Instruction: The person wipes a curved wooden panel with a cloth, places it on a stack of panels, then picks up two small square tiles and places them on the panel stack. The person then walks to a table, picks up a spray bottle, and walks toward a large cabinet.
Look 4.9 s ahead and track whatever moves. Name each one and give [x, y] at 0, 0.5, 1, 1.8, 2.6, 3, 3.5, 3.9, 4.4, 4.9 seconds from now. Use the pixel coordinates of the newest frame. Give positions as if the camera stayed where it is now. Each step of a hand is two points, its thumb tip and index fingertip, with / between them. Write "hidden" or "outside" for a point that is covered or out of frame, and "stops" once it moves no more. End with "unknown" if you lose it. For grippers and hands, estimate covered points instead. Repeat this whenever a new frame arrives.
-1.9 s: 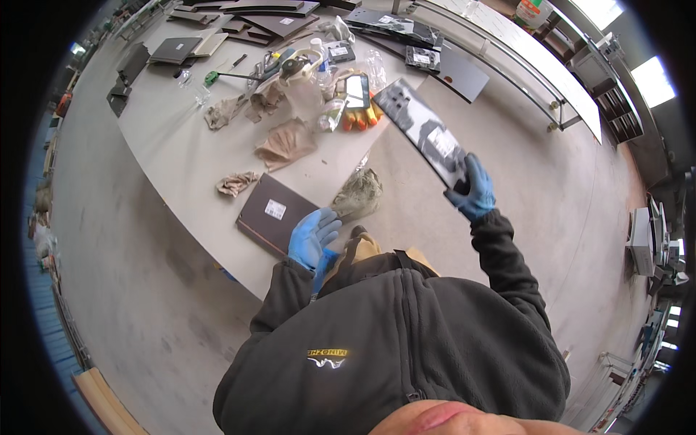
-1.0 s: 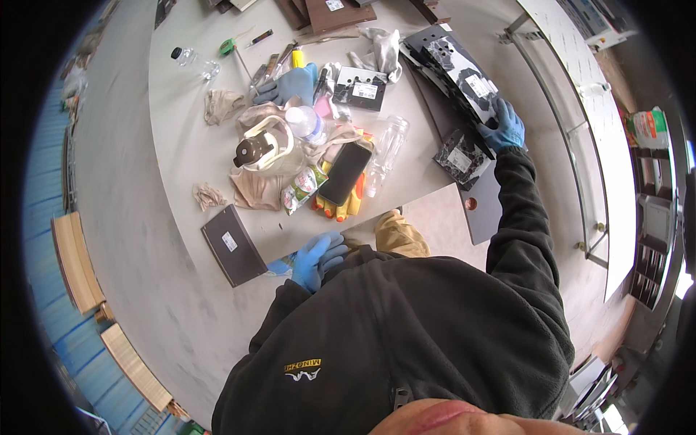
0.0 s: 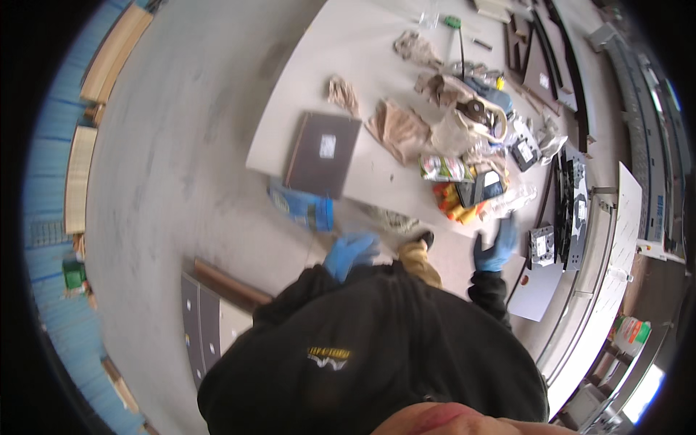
left hand: [368, 240]/[373, 237] [256, 246]/[267, 242] [182, 228]/[189, 223] [196, 100]/[197, 103] [249, 10]/[250, 14] outside outside outside outside outside
right hand: [484, 231]/[504, 216] [320, 193]/[320, 165] [247, 161]/[251, 139] [239, 92]/[251, 80] outside outside outside outside outside outside

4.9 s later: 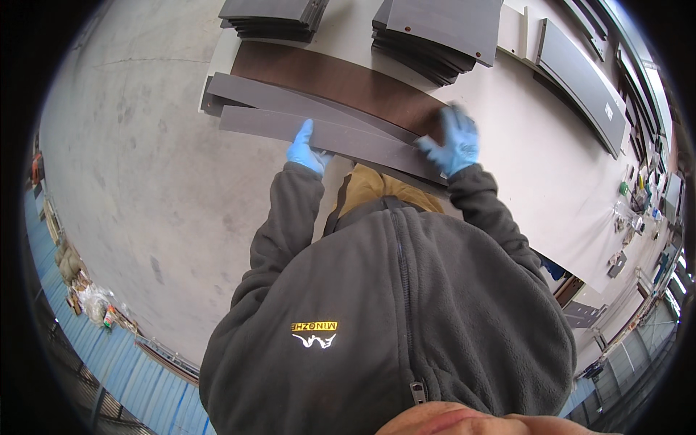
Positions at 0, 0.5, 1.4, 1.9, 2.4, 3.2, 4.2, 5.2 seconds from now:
long brown wooden panel: [348, 85] [348, 89] [430, 134] [545, 224] [542, 269] [571, 244] [534, 236] [556, 238]
narrow dark grey strip: [353, 140] [351, 137] [362, 119] [427, 145] stops
peach-beige cloth: [629, 238] [629, 238] [629, 238] [629, 238] [629, 238] [629, 238] [625, 244] [601, 258]
left hand: [309, 122]/[314, 123] [311, 119]/[308, 124] [320, 113]/[315, 110] [497, 158]/[485, 105] [561, 208]/[554, 194] [575, 241]/[567, 231] [550, 249]/[541, 241] [553, 247]/[544, 242]
right hand: [424, 145]/[441, 111] [436, 129]/[447, 103] [518, 234]/[533, 227] [529, 306]/[540, 303] [557, 320]/[559, 316] [609, 252]/[610, 248] [626, 248]/[625, 246] [595, 257]/[601, 254]

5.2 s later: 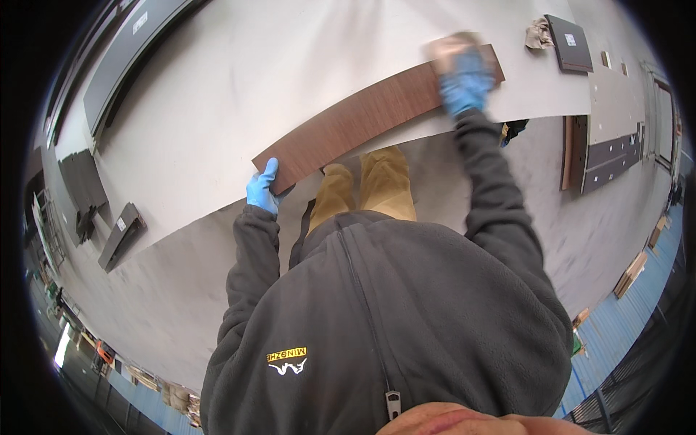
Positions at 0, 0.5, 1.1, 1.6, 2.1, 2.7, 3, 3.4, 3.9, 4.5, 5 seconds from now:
long brown wooden panel: [375, 109] [370, 111] [353, 122] [360, 115] [380, 104] [367, 99] [354, 105] [343, 107] [326, 109] [344, 118] [344, 108]
peach-beige cloth: [455, 54] [288, 154] [267, 161] [299, 165] [334, 118] [524, 57] [500, 70] [492, 64] [516, 70] [235, 167] [499, 59]
left hand: [272, 160]/[276, 161] [242, 160]/[272, 147] [222, 169]/[261, 143] [220, 171]/[285, 156] [269, 162]/[277, 161] [248, 163]/[244, 147] [237, 164]/[227, 139] [207, 155]/[242, 141] [198, 162]/[223, 148] [202, 192]/[240, 160] [224, 175]/[230, 161]
right hand: [443, 65]/[458, 47] [282, 198]/[270, 159] [270, 195]/[251, 174] [317, 184]/[301, 178] [328, 136]/[319, 122] [538, 63]/[520, 57] [514, 72]/[516, 62] [476, 73]/[488, 61] [514, 77]/[521, 75] [243, 212]/[216, 194] [492, 71]/[499, 59]

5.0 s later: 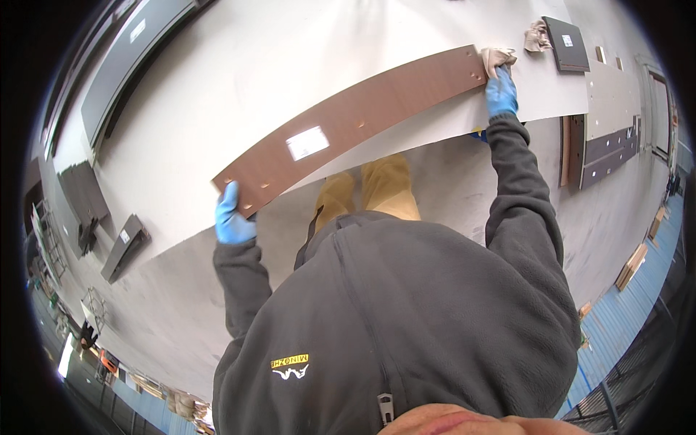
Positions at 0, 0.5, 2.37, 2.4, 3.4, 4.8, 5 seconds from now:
long brown wooden panel: [348, 117] [205, 90] [122, 125] [123, 124] [137, 142] [128, 198] [129, 210]
peach-beige cloth: [497, 62] [542, 116] [316, 50] [316, 50] outside [264, 1] [277, 5]
left hand: [230, 187]/[236, 172] [127, 261]/[126, 238] [141, 276]/[139, 270] [141, 275]/[138, 271] [152, 296]/[153, 286] [167, 314]/[164, 318] [170, 331]/[167, 319]
right hand: [491, 75]/[498, 64] [526, 83]/[529, 87] outside outside outside [279, 7]/[269, 6] [272, 12]/[274, 6]

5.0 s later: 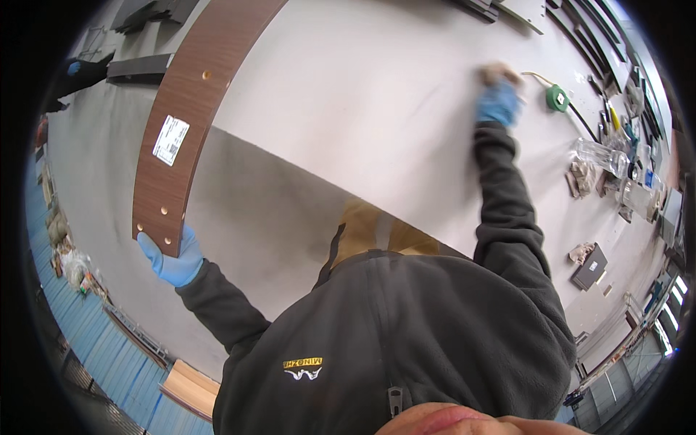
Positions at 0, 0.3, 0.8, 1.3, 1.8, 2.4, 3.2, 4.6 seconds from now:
long brown wooden panel: [199, 71] [183, 69] [165, 100] [176, 71] outside outside outside outside
peach-beige cloth: [498, 78] [290, 178] [427, 20] [295, 118] [429, 181] [549, 183] [562, 189] [615, 138]
green tape measure: [557, 99] [557, 99] [557, 99] [557, 99] [557, 99] [557, 99] [502, 36] outside
left hand: [141, 239]/[143, 218] [142, 236]/[141, 218] [146, 243]/[145, 234] [159, 219]/[134, 224] [139, 171]/[116, 161] [132, 196]/[123, 153] [112, 162]/[124, 124] [188, 71]/[129, 64]
right hand: [491, 79]/[495, 74] [315, 180]/[304, 169] [410, 32]/[417, 26] [303, 151]/[301, 147] [445, 181]/[441, 172] [521, 161]/[538, 151] [501, 37]/[523, 37] [609, 102]/[615, 104]

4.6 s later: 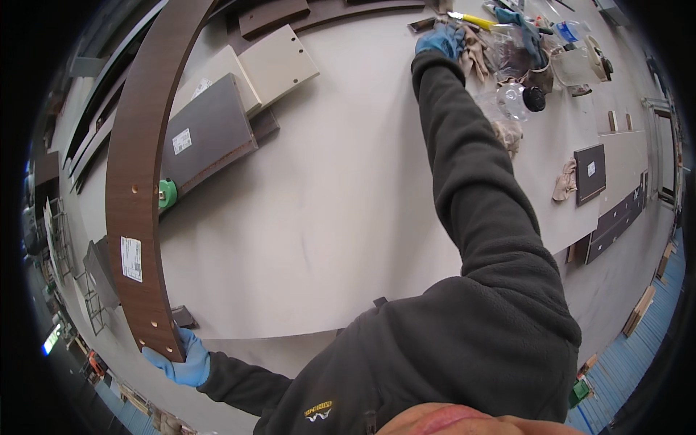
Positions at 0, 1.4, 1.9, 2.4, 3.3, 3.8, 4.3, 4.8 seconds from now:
long brown wooden panel: [135, 169] [144, 116] [164, 124] [155, 141] [159, 131] [165, 118] [159, 112] [110, 143]
peach-beige cloth: [468, 49] [498, 319] [491, 201] [455, 176] [482, 176] [509, 161] [560, 159] [472, 124]
crumpled beige cloth: [507, 135] [507, 135] [507, 135] [507, 135] [507, 135] [499, 128] [544, 118] [443, 94]
clear bottle with black cap: [515, 101] [515, 101] [515, 101] [490, 88] [366, 59] stops
left hand: [168, 326]/[141, 339] [123, 330]/[121, 301] [136, 355]/[131, 320] [141, 355]/[135, 331] [172, 319]/[137, 334] [168, 325]/[124, 351] [166, 318]/[136, 351] [138, 368]/[126, 342]
right hand: [431, 29]/[438, 21] [514, 304]/[516, 301] [471, 189]/[471, 178] [453, 90]/[475, 75] [476, 180]/[482, 163] [477, 162]/[493, 138] [539, 127]/[545, 118] [450, 118]/[452, 102]

